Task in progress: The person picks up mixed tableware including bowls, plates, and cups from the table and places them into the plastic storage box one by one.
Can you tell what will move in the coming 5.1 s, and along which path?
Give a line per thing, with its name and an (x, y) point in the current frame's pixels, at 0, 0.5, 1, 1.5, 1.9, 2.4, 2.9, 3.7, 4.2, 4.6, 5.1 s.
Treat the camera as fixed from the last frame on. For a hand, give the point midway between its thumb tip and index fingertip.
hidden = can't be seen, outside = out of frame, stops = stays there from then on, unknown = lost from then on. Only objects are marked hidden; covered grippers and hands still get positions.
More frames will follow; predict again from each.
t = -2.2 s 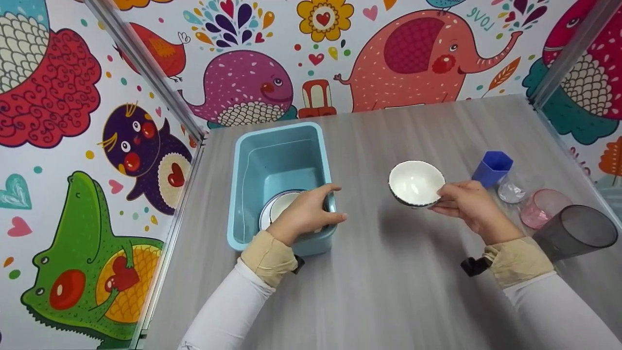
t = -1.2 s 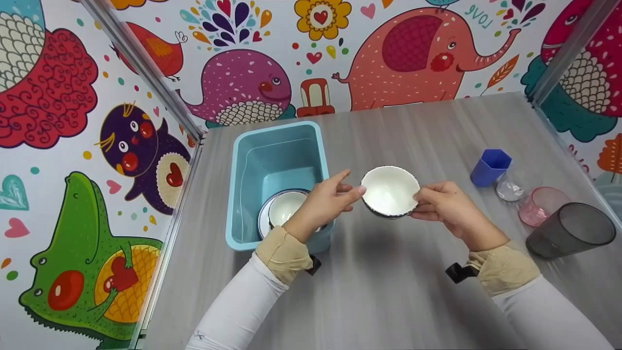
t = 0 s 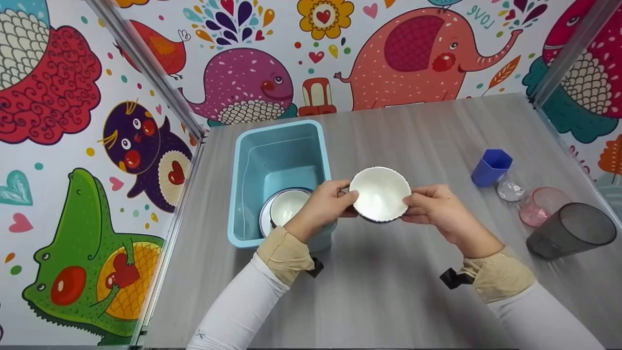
white bowl with scalloped rim and dark outside: (380, 194) (370, 194) (355, 187) (332, 179) (316, 174) (302, 173) (292, 183) (290, 200) (287, 204) (288, 205) (290, 208)
left hand: (361, 195) (349, 191) (334, 182) (312, 174) (298, 167) (288, 161) (283, 167) (283, 181) (280, 186) (282, 188) (285, 191)
right hand: (401, 203) (390, 203) (379, 209) (363, 220) (349, 220) (334, 224) (328, 222) (326, 226) stops

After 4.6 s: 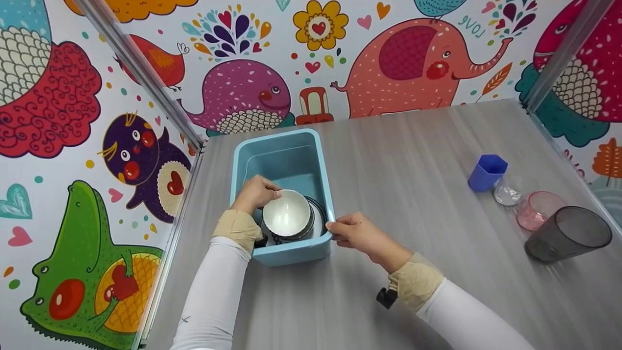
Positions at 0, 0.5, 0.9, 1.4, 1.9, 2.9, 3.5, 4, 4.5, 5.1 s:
left hand: (281, 196) (284, 199) (285, 200) (286, 202) (289, 198) (301, 181) (315, 182) (323, 180) (331, 180) (337, 181)
right hand: (325, 235) (325, 235) (324, 235) (325, 235) (325, 232) (350, 220) (381, 203) (404, 192) (418, 191) (442, 190)

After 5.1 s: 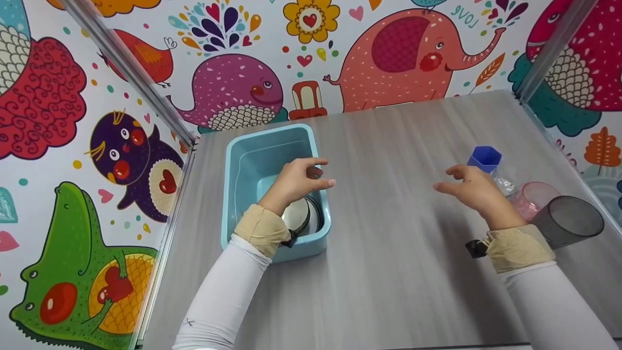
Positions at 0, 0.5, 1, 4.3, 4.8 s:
tall smoky gray translucent tumbler: (565, 223) (565, 223) (565, 223) (502, 219) (478, 208)
left hand: (331, 177) (333, 174) (334, 175) (348, 177) (357, 179)
right hand: (437, 183) (459, 179) (484, 179) (500, 201) (473, 186)

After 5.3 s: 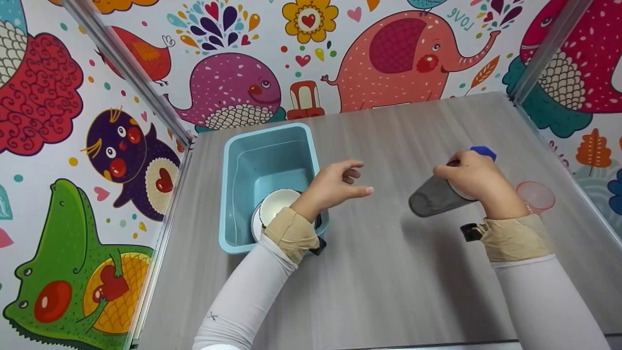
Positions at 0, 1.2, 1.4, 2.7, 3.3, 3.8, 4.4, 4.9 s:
tall smoky gray translucent tumbler: (443, 193) (400, 190) (398, 189) (388, 189) (384, 183) (369, 173) (357, 166) (336, 160)
left hand: (369, 182) (386, 190) (389, 192) (394, 198) (386, 190) (371, 178) (359, 169) (335, 161)
right hand: (440, 174) (396, 171) (394, 171) (379, 174) (389, 162) (397, 166) (389, 175) (368, 199)

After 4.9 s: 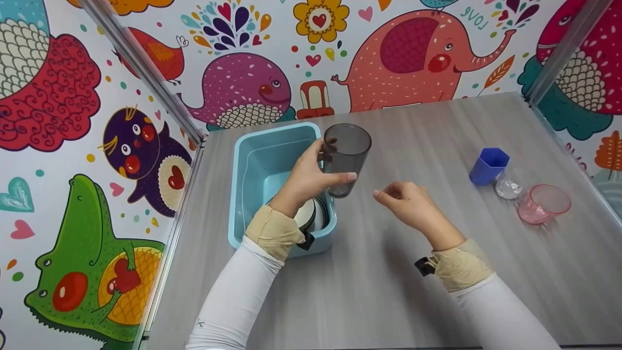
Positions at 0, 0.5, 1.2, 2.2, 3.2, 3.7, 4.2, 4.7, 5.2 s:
tall smoky gray translucent tumbler: (344, 159) (334, 159) (311, 160) (298, 156) (301, 144) (299, 144) (302, 154) (303, 158) (303, 162)
left hand: (343, 161) (334, 161) (314, 162) (297, 152) (297, 142) (297, 144) (299, 155) (298, 160) (298, 166)
right hand: (376, 200) (357, 207) (329, 222) (326, 228) stops

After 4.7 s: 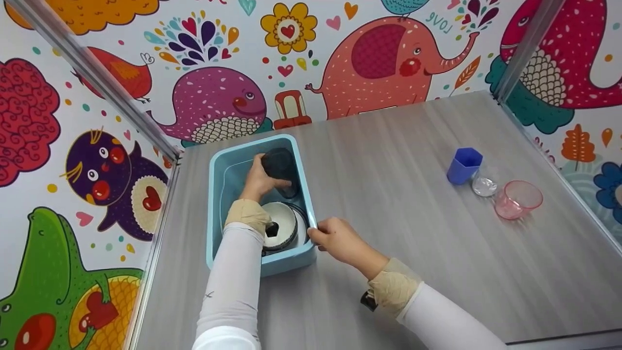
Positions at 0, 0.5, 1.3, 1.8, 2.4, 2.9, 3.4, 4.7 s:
left hand: (277, 173) (277, 179) (276, 182) (275, 176) (272, 167) (278, 159) (281, 158) (311, 155)
right hand: (311, 243) (311, 242) (312, 243) (311, 242) (311, 240) (310, 234) (316, 229) (404, 201)

